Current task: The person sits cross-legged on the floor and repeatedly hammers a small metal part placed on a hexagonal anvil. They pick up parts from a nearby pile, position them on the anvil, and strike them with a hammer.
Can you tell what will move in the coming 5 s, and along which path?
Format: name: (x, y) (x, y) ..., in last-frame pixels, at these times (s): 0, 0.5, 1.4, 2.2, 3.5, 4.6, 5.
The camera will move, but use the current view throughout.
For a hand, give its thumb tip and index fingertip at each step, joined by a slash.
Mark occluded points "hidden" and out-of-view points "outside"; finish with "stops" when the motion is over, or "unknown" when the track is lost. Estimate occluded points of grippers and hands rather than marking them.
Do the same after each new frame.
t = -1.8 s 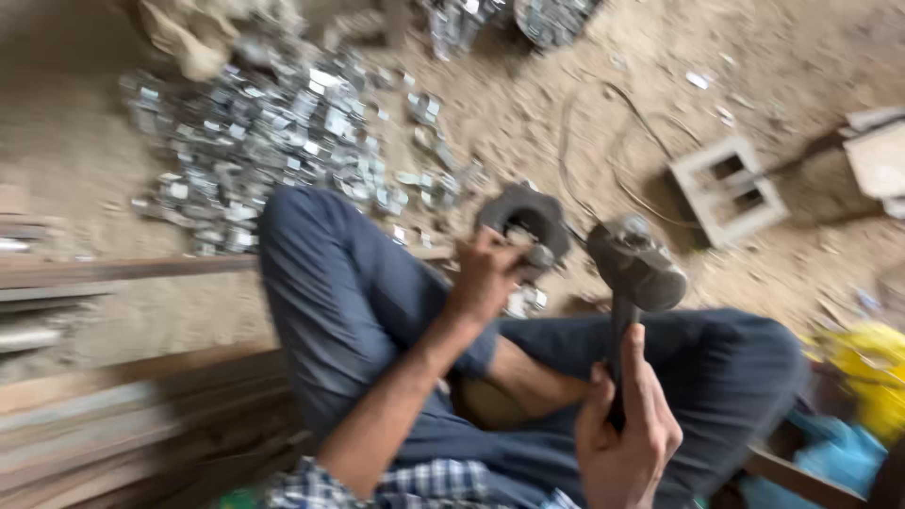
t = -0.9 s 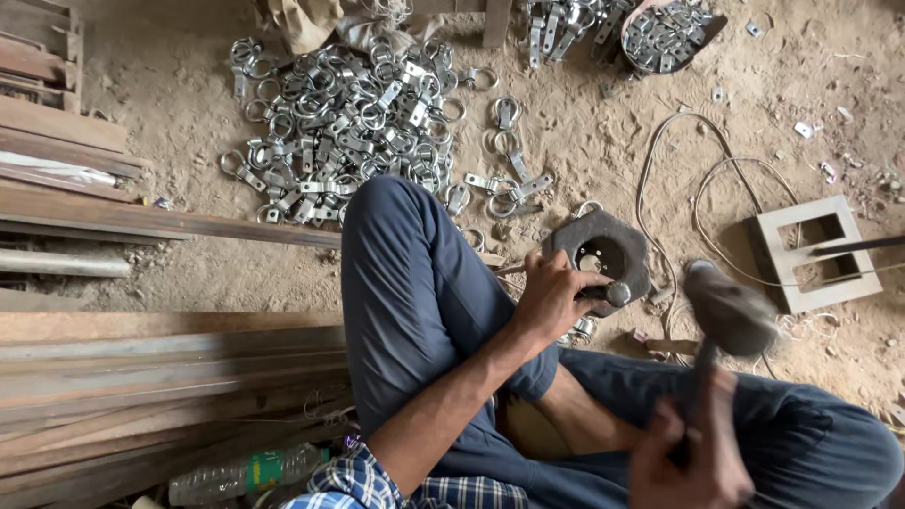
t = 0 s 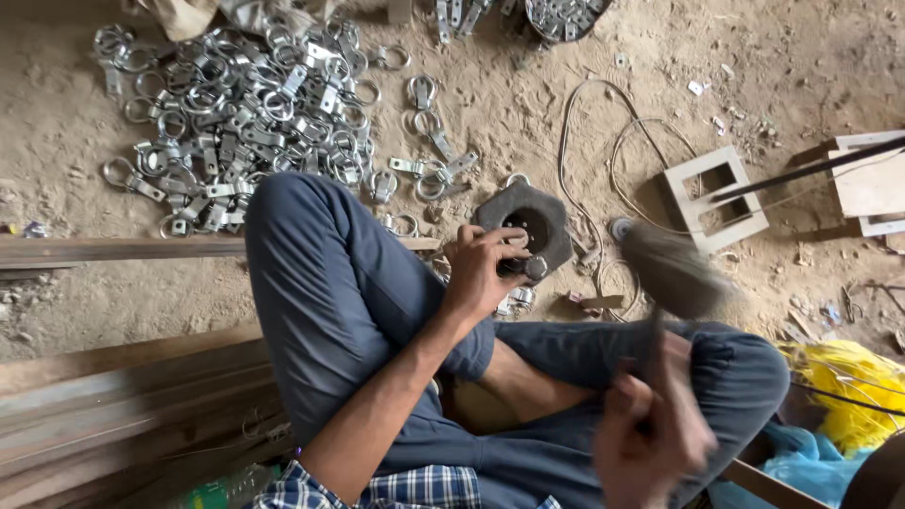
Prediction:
steel hammer: (659, 314) (600, 304) (594, 310) (575, 309) (784, 384) (564, 295) (585, 337)
right hand: (631, 375)/(662, 342) (598, 357)/(621, 324) (602, 355)/(598, 350) (576, 352)/(571, 350) (681, 367)/(670, 345) (570, 345)/(570, 345) (586, 348)/(561, 350)

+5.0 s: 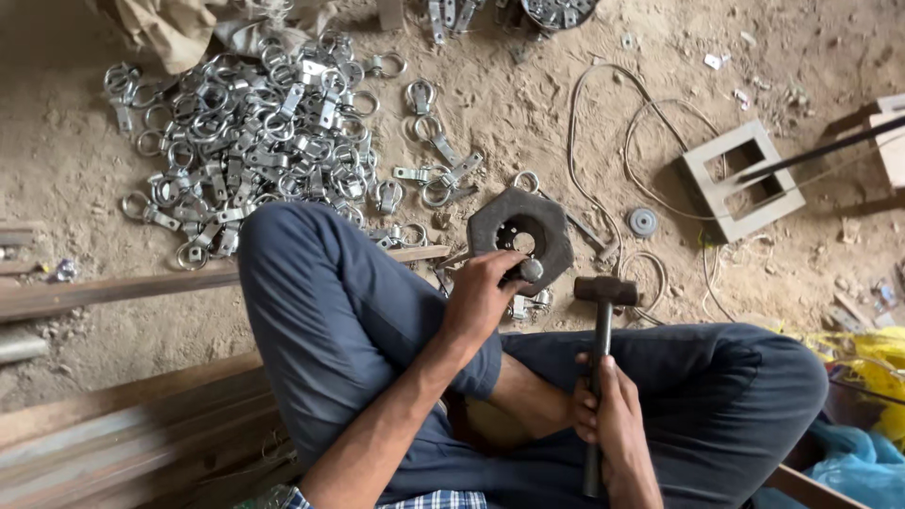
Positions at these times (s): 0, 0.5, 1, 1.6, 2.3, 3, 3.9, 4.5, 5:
steel hammer: (601, 346) (592, 334) (716, 324) (609, 312) (606, 310) (618, 308) (595, 311) (595, 320) (595, 327)
round-headed metal punch: (527, 270) (541, 262) (553, 264) (555, 264) (554, 269) (555, 270) (546, 275) (557, 268) (551, 268)
left hand: (528, 283)/(525, 252) (547, 277)/(541, 254) (559, 281)/(550, 259) (561, 282)/(550, 260) (562, 285)/(551, 263) (560, 287)/(549, 264) (560, 289)/(551, 269) (558, 286)/(550, 265) (546, 286)/(552, 248)
right hand: (602, 359)/(576, 361) (597, 348)/(568, 352) (654, 348)/(636, 335) (615, 363)/(596, 359) (607, 355)/(592, 355) (634, 361)/(622, 354) (606, 358)/(584, 367) (684, 341)/(649, 338) (625, 366)/(579, 378)

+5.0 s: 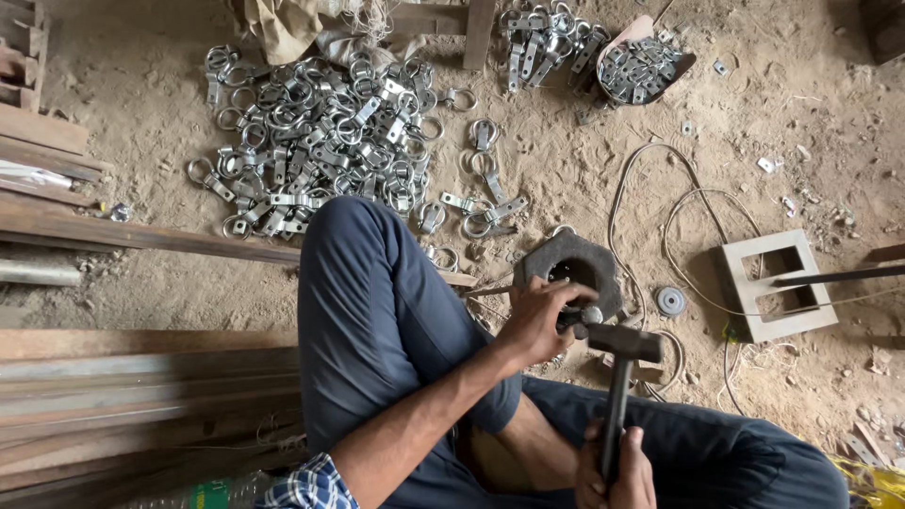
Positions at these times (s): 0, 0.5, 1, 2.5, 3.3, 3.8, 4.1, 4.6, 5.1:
steel hammer: (619, 385) (598, 385) (630, 382) (614, 378) (615, 378) (615, 377) (614, 377) (645, 388) (684, 396)
left hand: (578, 333)/(592, 297) (605, 312)/(609, 280) (609, 314)/(617, 284) (540, 277)/(537, 302) (547, 291)/(522, 275) (544, 295)/(526, 276) (551, 290)/(527, 273) (577, 283)/(546, 244) (564, 272)/(544, 242)
right hand: (643, 430)/(593, 432) (614, 408)/(581, 411) (640, 420)/(604, 420) (620, 408)/(584, 404) (619, 407)/(582, 405) (619, 407)/(581, 404) (619, 406)/(583, 403) (648, 416)/(612, 419) (676, 427)/(636, 424)

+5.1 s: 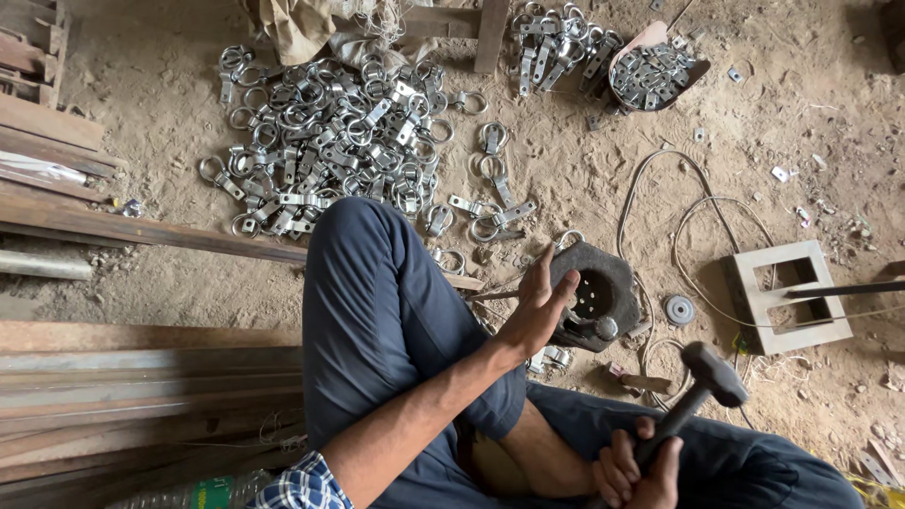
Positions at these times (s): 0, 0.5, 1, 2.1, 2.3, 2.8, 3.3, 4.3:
steel hammer: (689, 404) (681, 400) (666, 387) (616, 380) (616, 381) (618, 382) (619, 381) (605, 391)
round-headed metal punch: (600, 328) (600, 328) (600, 328) (575, 327) (580, 327) (592, 325) (584, 315) (508, 468)
left hand: (569, 276)/(549, 246) (571, 279)/(550, 245) (591, 299)/(554, 249) (590, 337)/(590, 294) (583, 322)/(599, 282) (601, 341)/(595, 310) (604, 331)/(595, 318) (537, 481)/(530, 456)
right hand: (680, 436)/(639, 431) (673, 432)/(632, 425) (662, 429)/(622, 421) (621, 415)/(587, 417) (622, 415)/(587, 416) (624, 416)/(587, 416) (625, 415)/(588, 415) (615, 415)/(580, 413)

